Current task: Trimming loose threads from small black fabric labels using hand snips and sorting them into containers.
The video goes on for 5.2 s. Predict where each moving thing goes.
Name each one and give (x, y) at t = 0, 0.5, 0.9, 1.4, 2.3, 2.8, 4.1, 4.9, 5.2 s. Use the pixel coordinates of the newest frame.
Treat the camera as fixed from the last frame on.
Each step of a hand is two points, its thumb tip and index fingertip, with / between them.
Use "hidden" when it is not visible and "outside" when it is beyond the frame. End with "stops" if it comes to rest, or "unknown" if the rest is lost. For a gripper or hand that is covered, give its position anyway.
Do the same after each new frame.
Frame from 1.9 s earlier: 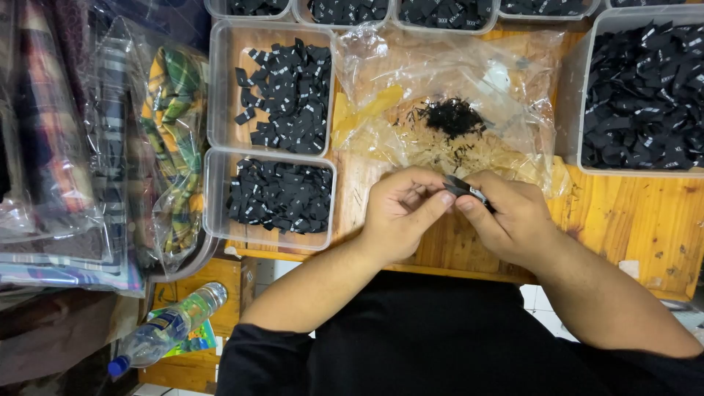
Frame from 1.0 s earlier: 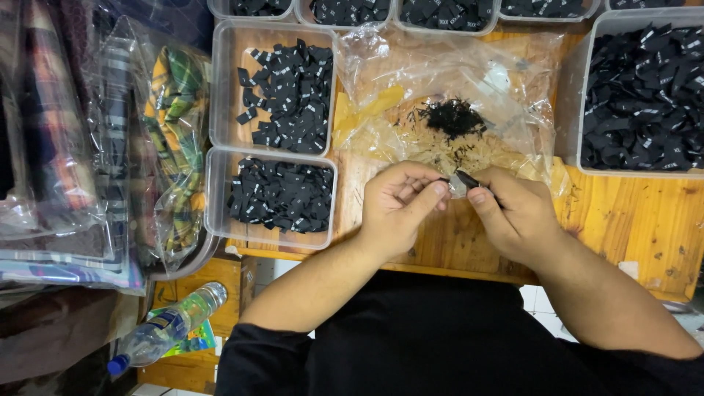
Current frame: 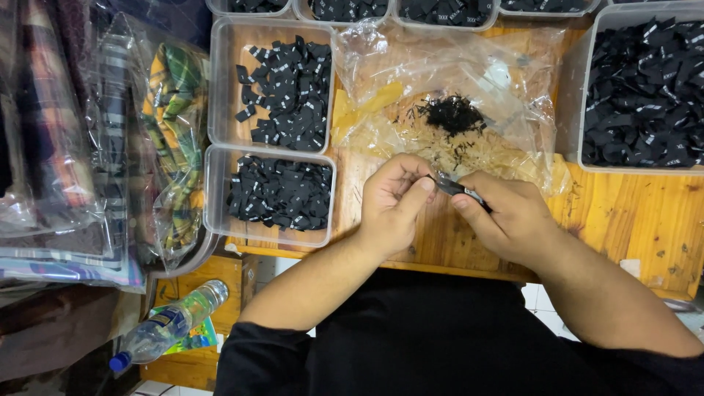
black hand snips: (464, 191) (466, 190) (464, 191) (467, 192) (502, 175) (483, 181) (666, 127) (648, 104) (674, 107)
small black fabric label: (431, 178) (433, 178) (433, 178) (435, 179) (437, 174) (277, 196) hidden hidden hidden
left hand: (430, 177)/(432, 176) (433, 175)/(434, 173) (431, 178)/(432, 174) (432, 177)/(431, 174) (429, 181)/(436, 165) (304, 174)/(301, 155) outside/(373, 359) (485, 197)/(485, 204) (477, 193)/(480, 202)
right hand: (457, 190)/(454, 198) (460, 191)/(457, 198) (457, 194)/(455, 199) (462, 191)/(459, 200) (481, 177)/(481, 168) (466, 189)/(472, 167) (643, 121)/(647, 113) (611, 111)/(624, 121) (615, 111)/(658, 136)

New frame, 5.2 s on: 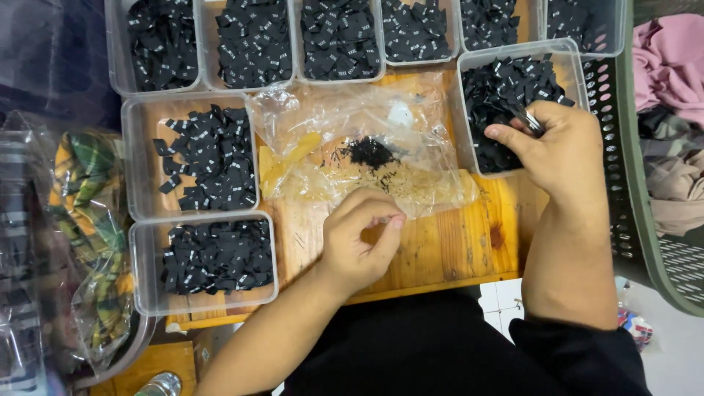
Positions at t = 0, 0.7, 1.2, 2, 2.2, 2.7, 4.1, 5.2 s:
black hand snips: (527, 120) (440, 191) (431, 206) (427, 214) (429, 210) (433, 208) (404, 214) (404, 213)
small black fabric label: hidden (405, 194) (374, 189) (382, 200) (385, 203) (391, 202) (373, 210) (376, 209)
left hand: (398, 216)/(403, 223) (386, 205)/(392, 193) (363, 189)/(367, 187) (374, 201)/(371, 193) (377, 205)/(375, 198) (383, 205)/(383, 194) (368, 209)/(369, 208) (371, 207)/(373, 208)
right hand: (490, 129)/(524, 142) (400, 204)/(419, 197) (388, 204)/(399, 181) (400, 197)/(395, 195) (403, 198)/(398, 197) (406, 197)/(400, 195) (396, 215)/(394, 215) (397, 212)/(396, 214)

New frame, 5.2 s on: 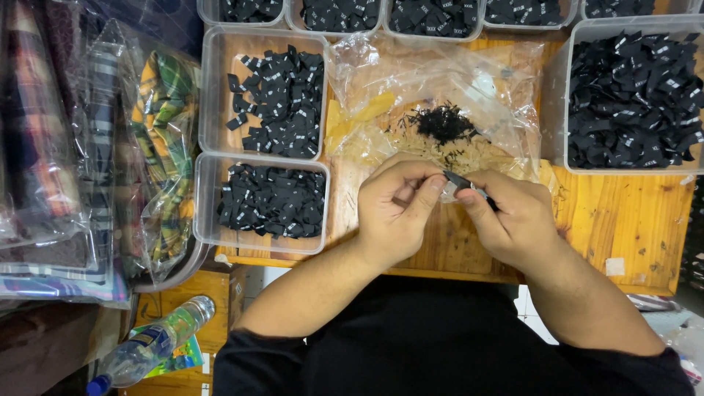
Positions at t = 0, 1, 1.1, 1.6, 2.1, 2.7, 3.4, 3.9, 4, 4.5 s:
black hand snips: (471, 189) (607, 164) (644, 152) (617, 117) (602, 105) (626, 154) (614, 170) (604, 182) (591, 180) (523, 176)
small black fabric label: (447, 177) (325, 197) (311, 199) (305, 149) (322, 186) hidden hidden hidden hidden hidden
small black fabric label: hidden hidden hidden hidden hidden hidden (571, 125) (558, 136) (545, 137) (469, 168)
left hand: (441, 174)/(443, 176) (382, 191)/(388, 181) (343, 168)/(349, 154) (316, 145)/(308, 120) (346, 157)/(347, 140) (345, 186)/(338, 195) (352, 188)/(358, 194) (283, 149)/(288, 137) (279, 149)/(282, 133) (465, 192)/(462, 165)
right hand: (463, 187)/(460, 190) (580, 156)/(575, 146) (617, 139)/(618, 130) (601, 123)/(612, 107) (590, 105)/(592, 101) (602, 131)/(598, 126) (581, 144)/(584, 142) (568, 155)/(569, 148) (556, 154)/(560, 151) (482, 184)/(480, 182)

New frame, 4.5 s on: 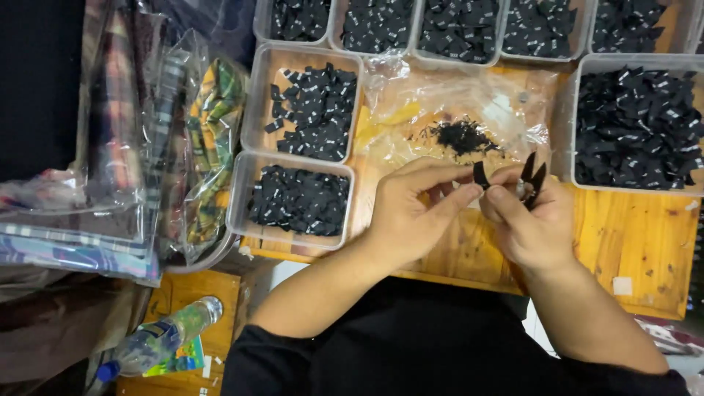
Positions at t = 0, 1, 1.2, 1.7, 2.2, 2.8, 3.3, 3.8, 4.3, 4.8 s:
black hand snips: (530, 184) (514, 179) (510, 180) (506, 181) (512, 183) (524, 170) (523, 173) (517, 178) (520, 178) (511, 185)
small black fabric label: (481, 175) (472, 176) (469, 178) (462, 168) (454, 189) (474, 175) (470, 179) (455, 184) (461, 178) (459, 184)
left hand: (477, 191)/(475, 167) (463, 176)/(466, 171) (462, 172)/(464, 163) (457, 168)/(459, 163) (471, 183)/(473, 176) (473, 178)/(474, 171) (475, 177)/(477, 173) (474, 180)/(475, 176) (469, 176)/(473, 174) (474, 179)/(475, 177)
right hand: (492, 189)/(491, 188) (483, 177)/(483, 172) (481, 180)/(480, 177) (477, 178)/(481, 175) (481, 182)/(482, 174) (490, 174)/(488, 165) (487, 166)/(488, 161) (483, 178)/(487, 171) (488, 176)/(488, 168) (481, 184)/(483, 177)

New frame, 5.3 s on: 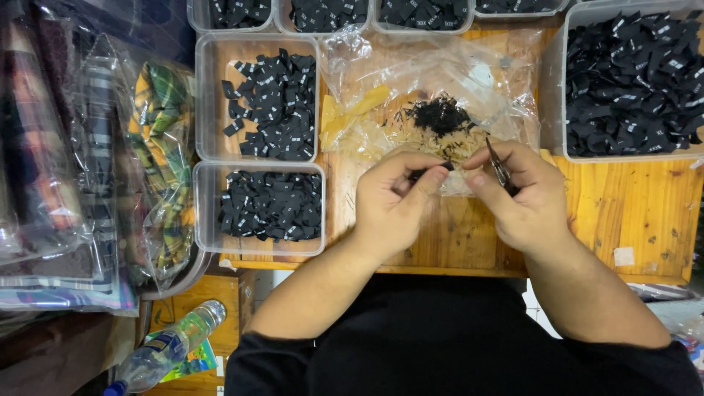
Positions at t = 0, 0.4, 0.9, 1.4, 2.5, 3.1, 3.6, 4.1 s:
black hand snips: (499, 168) (469, 174) (469, 178) (469, 178) (464, 173) (450, 170) stops
small black fabric label: (439, 167) (423, 162) (423, 169) (425, 175) (426, 172) (415, 161) stops
left hand: (440, 168)/(442, 162) (420, 159)/(423, 152) (429, 164)/(431, 160) (437, 174)/(438, 170) (439, 171)/(440, 168) (424, 161)/(424, 153) stops
right hand: (473, 174)/(468, 164) (461, 170)/(453, 167) (457, 175)/(455, 172) (457, 175)/(455, 172) (459, 167)/(453, 175) (454, 170)/(447, 178) stops

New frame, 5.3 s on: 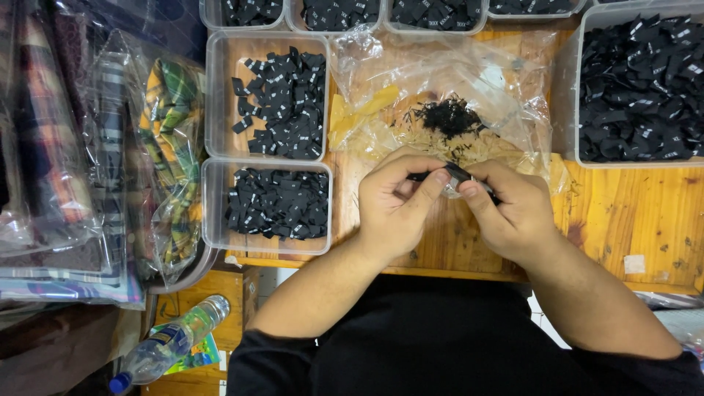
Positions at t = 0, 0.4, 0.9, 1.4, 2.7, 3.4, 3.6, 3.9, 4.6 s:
black hand snips: (471, 181) (472, 181) (472, 181) (473, 184) (475, 183) (484, 160) (497, 167) (494, 166) (489, 170)
small black fabric label: (427, 175) (427, 176) (426, 176) (428, 177) (430, 178) (442, 166) (440, 162) (444, 161) (449, 165)
left hand: (446, 171)/(444, 165) (446, 171)/(446, 165) (447, 171)/(447, 167) (447, 172)/(447, 168) (450, 174)/(451, 171) (429, 161)/(446, 152) (420, 160)/(443, 148) (433, 163)/(444, 149) (447, 163)/(440, 151)
right hand: (467, 173)/(460, 183) (467, 174)/(461, 185) (467, 174)/(461, 182) (465, 175)/(461, 184) (471, 175)/(463, 183) (489, 161)/(472, 166) (479, 163)/(473, 157) (471, 165)/(469, 155) (465, 173)/(466, 161)

